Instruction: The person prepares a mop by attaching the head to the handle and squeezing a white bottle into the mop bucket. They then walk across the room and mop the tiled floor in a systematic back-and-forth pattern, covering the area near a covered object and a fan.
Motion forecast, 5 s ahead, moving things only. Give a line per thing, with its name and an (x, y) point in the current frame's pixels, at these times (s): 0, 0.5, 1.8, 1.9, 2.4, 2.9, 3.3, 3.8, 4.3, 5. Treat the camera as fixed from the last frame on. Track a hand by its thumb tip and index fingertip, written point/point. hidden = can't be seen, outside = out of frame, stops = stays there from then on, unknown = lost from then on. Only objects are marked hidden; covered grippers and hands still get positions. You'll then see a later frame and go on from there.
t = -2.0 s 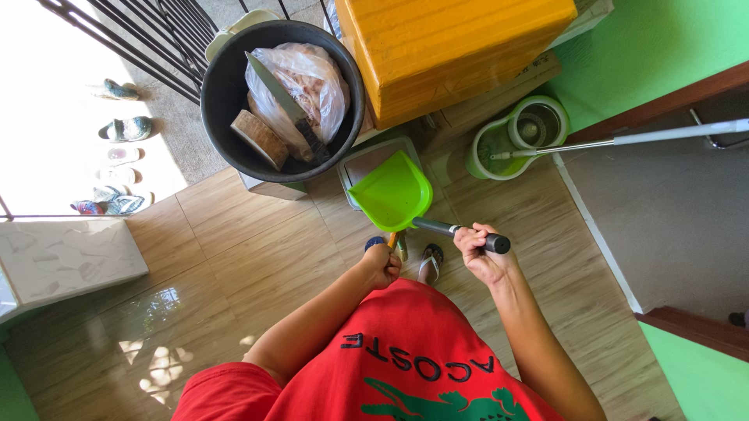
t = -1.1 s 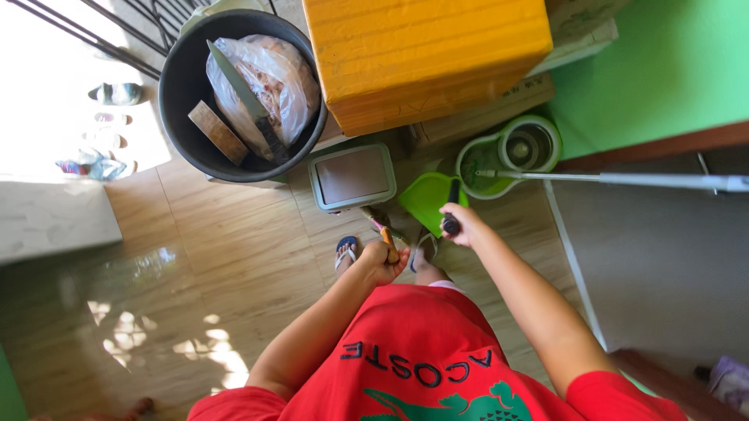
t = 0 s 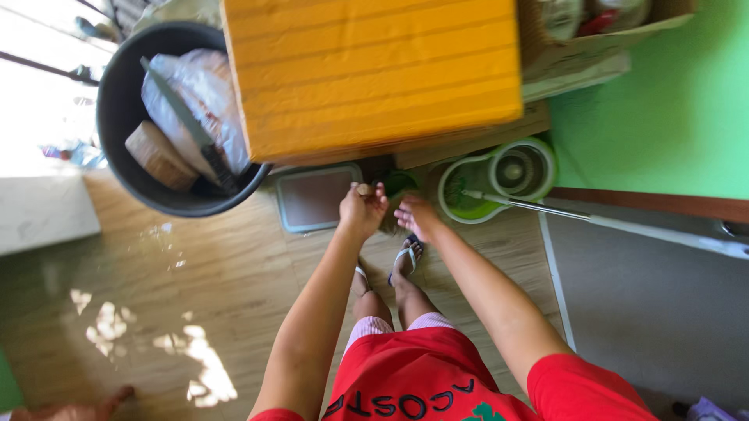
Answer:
straw broom with orange handle: (384, 213) (387, 197) stops
spin mop with white handle: (589, 218) (589, 218) (597, 224) (592, 233) (672, 237) (627, 229) (617, 199) (667, 195) (680, 233) (657, 234)
left hand: (362, 187)/(368, 189) (422, 233)/(425, 236) (589, 258)/(583, 237) (591, 263)/(592, 235) (681, 242)/(672, 222) (623, 229)/(620, 214) (623, 203)/(611, 170) (644, 218)/(660, 188) (664, 252)/(671, 205) (638, 252)/(636, 219)
right hand: (407, 203)/(407, 196) (479, 246)/(475, 241) (644, 241)/(657, 234) (611, 253)/(624, 242) (723, 270)/outside (651, 229)/(668, 228) (657, 218)/(671, 201) outside (734, 293)/outside (723, 298)/outside

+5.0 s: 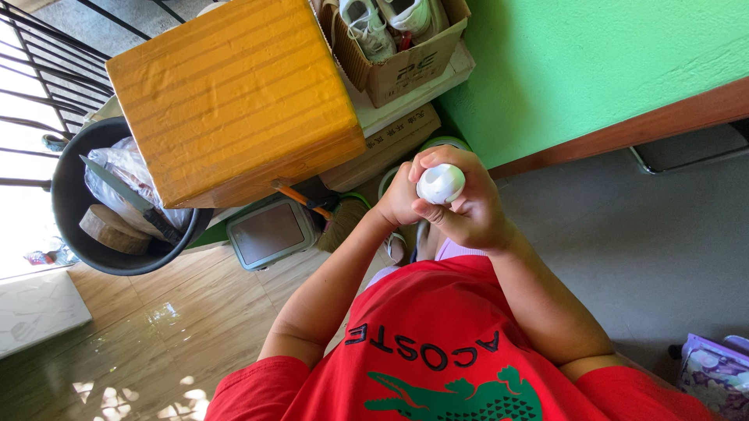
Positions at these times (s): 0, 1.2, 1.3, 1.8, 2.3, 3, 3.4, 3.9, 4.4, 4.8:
spin mop with white handle: (439, 185) (438, 176) (441, 184) (444, 168) (471, 162) (449, 160) (452, 184) (443, 200) (444, 201) (455, 185)
left hand: (452, 203)/(449, 179) (437, 191)/(437, 175) (441, 191)/(441, 174) (445, 178)/(442, 169) (455, 172)/(449, 165) (444, 175)/(438, 168) (439, 187)/(434, 176) (437, 194)/(437, 185) (434, 194)/(435, 188) (445, 185)/(444, 175)
right hand: (415, 210)/(431, 165) (417, 183)/(427, 179) (419, 187)/(425, 179) (417, 167)/(429, 158) (444, 153)/(460, 142) (441, 153)/(448, 141) (443, 169)/(450, 158) (430, 187)/(437, 176) (429, 189)/(435, 177) (439, 178)/(443, 170)

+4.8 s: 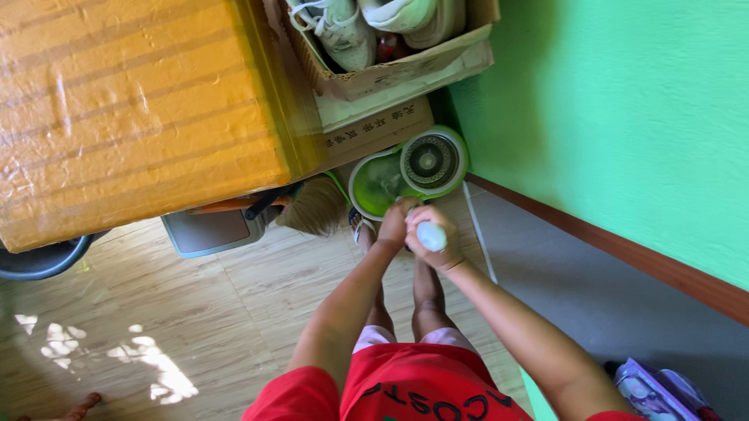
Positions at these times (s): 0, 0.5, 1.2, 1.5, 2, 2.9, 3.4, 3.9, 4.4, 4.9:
spin mop with white handle: (428, 233) (402, 343) (401, 260) (395, 263) (382, 270) (407, 222) (561, 190) (503, 183) (499, 184) (596, 294)
left hand: (420, 217)/(421, 205) (400, 311)/(409, 287) (407, 242)/(405, 232) (401, 248)/(401, 239) (385, 244)/(385, 222) (401, 231)/(409, 218) (471, 244)/(466, 227) (474, 195)/(475, 182) (463, 199)/(469, 185) (557, 263)/(558, 243)
right hand: (407, 235)/(413, 228) (368, 361)/(382, 364) (376, 257)/(385, 253) (372, 267)/(381, 254) (360, 274)/(366, 269) (388, 277)/(393, 261) (480, 325)/(490, 294) (482, 239)/(488, 226) (483, 244)/(488, 229) (596, 370)/(652, 366)

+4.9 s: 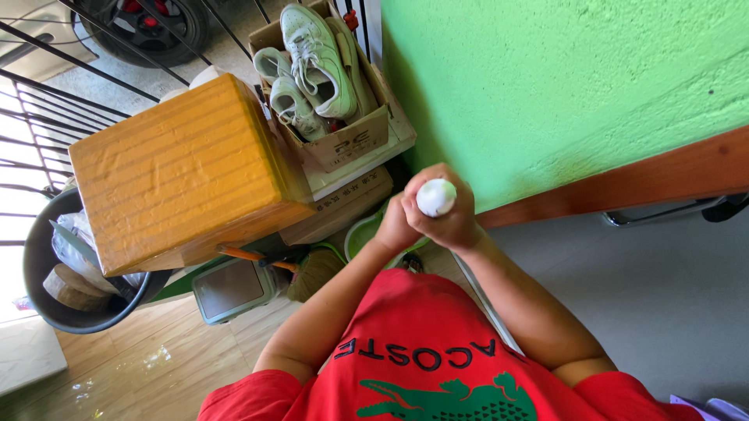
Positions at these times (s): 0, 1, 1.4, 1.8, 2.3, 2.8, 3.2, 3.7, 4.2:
spin mop with white handle: (435, 198) (431, 229) (426, 256) (413, 236) (439, 223) (420, 236) (419, 221) (435, 227) (422, 221)
left hand: (440, 208)/(438, 197) (407, 265)/(402, 243) (425, 248)/(422, 219) (413, 273)/(396, 238) (412, 262)/(400, 226) (408, 272)/(399, 240) (401, 274)/(392, 250) (405, 266)/(400, 248) (396, 264)/(392, 251)
right hand: (402, 198)/(418, 185) (412, 228)/(418, 222) (396, 246)/(406, 243) (395, 233)/(403, 228) (412, 217)/(419, 216) (401, 234)/(409, 226) (395, 216)/(403, 215) (417, 217)/(428, 214) (401, 216)/(409, 215)

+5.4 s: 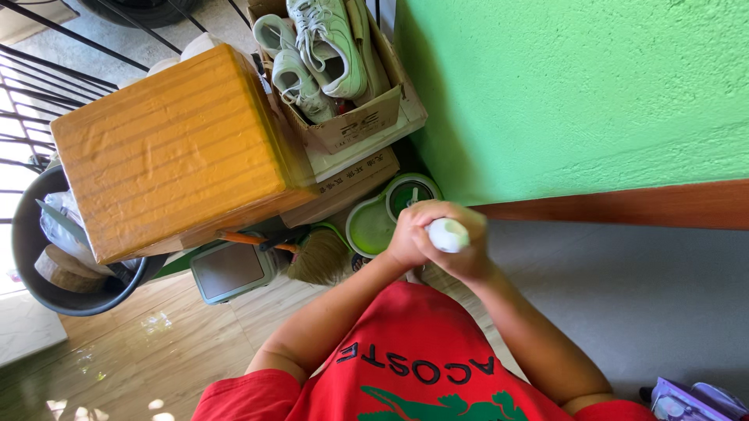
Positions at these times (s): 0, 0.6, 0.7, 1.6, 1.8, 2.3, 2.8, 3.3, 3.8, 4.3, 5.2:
spin mop with white handle: (445, 234) (426, 235) (427, 237) (426, 222) (448, 224) (443, 221) (462, 210) (428, 213) (468, 202) (423, 234) (432, 231)
left hand: (450, 233)/(447, 221) (431, 237)/(431, 229) (432, 236)/(431, 227) (430, 224)/(432, 217) (450, 224)/(445, 216) (443, 222)/(441, 213) (453, 215)/(455, 199) (429, 215)/(428, 206) (456, 209)/(453, 194) (425, 230)/(423, 217) (429, 229)/(428, 212)
right hand: (416, 231)/(424, 225) (410, 231)/(417, 224) (410, 231)/(417, 224) (411, 224)/(416, 214) (429, 223)/(437, 214) (423, 220)/(432, 212) (434, 209)/(441, 206) (409, 212)/(417, 208) (436, 201)/(448, 195) (408, 232)/(415, 225) (413, 225)/(421, 218)

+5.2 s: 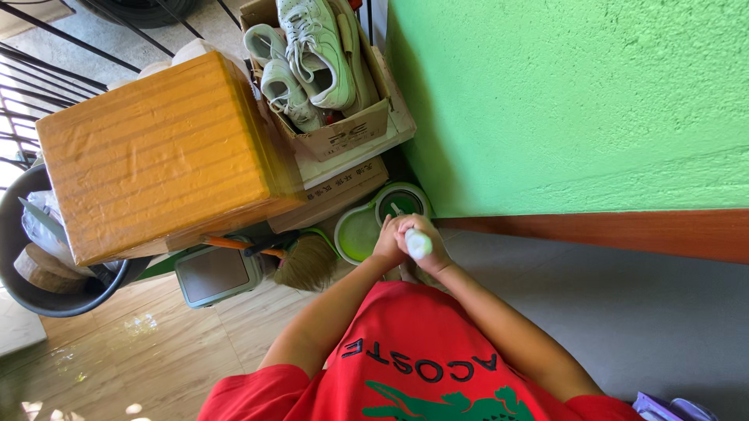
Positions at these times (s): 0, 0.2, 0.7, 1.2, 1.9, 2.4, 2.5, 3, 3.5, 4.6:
spin mop with white handle: (417, 242) (411, 255) (429, 221) (406, 243) (420, 219) (378, 215) (374, 214) (422, 237) (377, 192) (381, 395)
left hand: (415, 240)/(415, 223) (403, 252)/(406, 228) (432, 221)/(433, 209) (410, 240)/(407, 226) (430, 222)/(423, 211) (405, 217)/(395, 212) (404, 214)/(393, 209) (422, 228)/(417, 222) (406, 207)/(399, 200) (390, 418)/outside
right hand: (397, 237)/(404, 230) (394, 252)/(399, 245) (397, 213)/(409, 210) (387, 242)/(394, 234) (410, 231)/(408, 208) (389, 217)/(393, 203) (388, 216)/(392, 203) (390, 208)/(394, 201) (391, 210)/(391, 211) (360, 378)/(365, 380)

